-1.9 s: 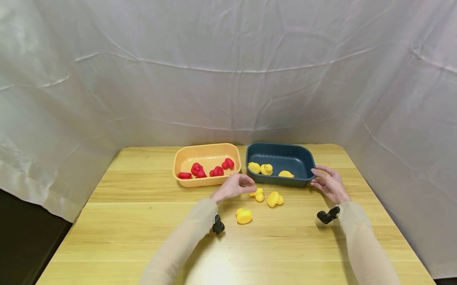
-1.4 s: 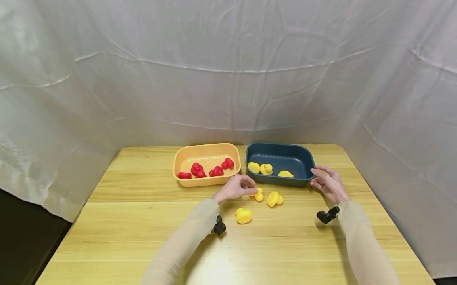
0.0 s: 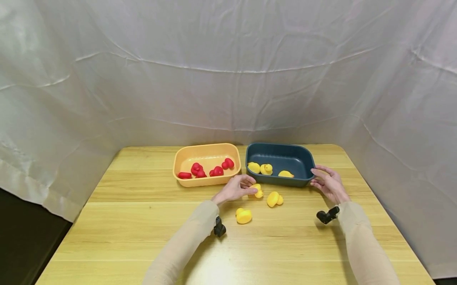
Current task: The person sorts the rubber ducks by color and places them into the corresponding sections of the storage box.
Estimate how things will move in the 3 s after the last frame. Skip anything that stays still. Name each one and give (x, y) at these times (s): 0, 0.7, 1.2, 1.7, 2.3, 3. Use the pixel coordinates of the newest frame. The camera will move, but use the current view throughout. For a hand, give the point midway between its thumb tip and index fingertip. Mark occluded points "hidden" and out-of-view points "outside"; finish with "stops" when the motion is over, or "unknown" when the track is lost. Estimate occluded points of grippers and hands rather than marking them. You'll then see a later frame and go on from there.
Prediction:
yellow rubber duck: (257, 191) (255, 186) (255, 178) (256, 169) (259, 160) (261, 155)
left hand: (257, 187) (256, 182) (256, 175) (257, 167) (261, 160) (262, 154)

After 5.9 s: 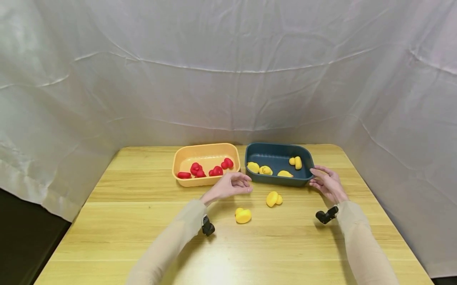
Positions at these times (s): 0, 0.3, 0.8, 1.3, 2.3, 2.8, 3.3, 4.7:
yellow rubber duck: (243, 216) (243, 216) (243, 216) (244, 216) (245, 215) (247, 210) (250, 199) (252, 170)
left hand: (251, 187) (250, 197) (247, 210) (246, 214) (247, 213) (248, 207) (250, 197) (253, 168)

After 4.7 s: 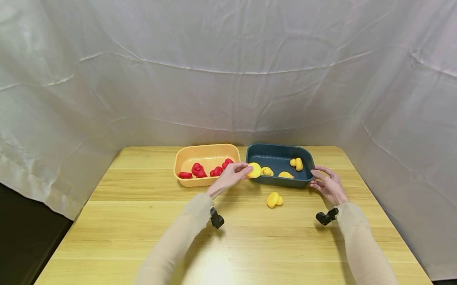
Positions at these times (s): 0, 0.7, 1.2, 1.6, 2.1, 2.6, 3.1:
yellow rubber duck: (253, 170) (258, 160) (259, 156) (259, 154) (258, 152) (263, 157) (263, 157)
left hand: (254, 169) (259, 159) (260, 155) (260, 153) (259, 150) (258, 152) (260, 158)

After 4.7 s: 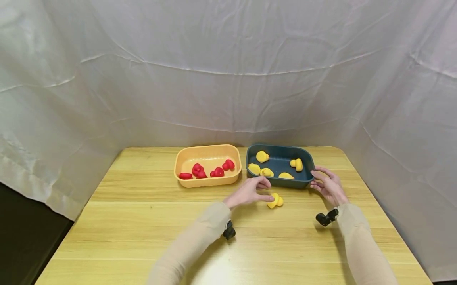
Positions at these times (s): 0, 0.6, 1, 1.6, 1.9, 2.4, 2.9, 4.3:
yellow rubber duck: (275, 200) (275, 200) (275, 200) (276, 200) (275, 198) (272, 191) (269, 182) (271, 162)
left hand: (273, 194) (277, 200) (277, 200) (278, 197) (278, 194) (274, 190) (271, 182) (274, 163)

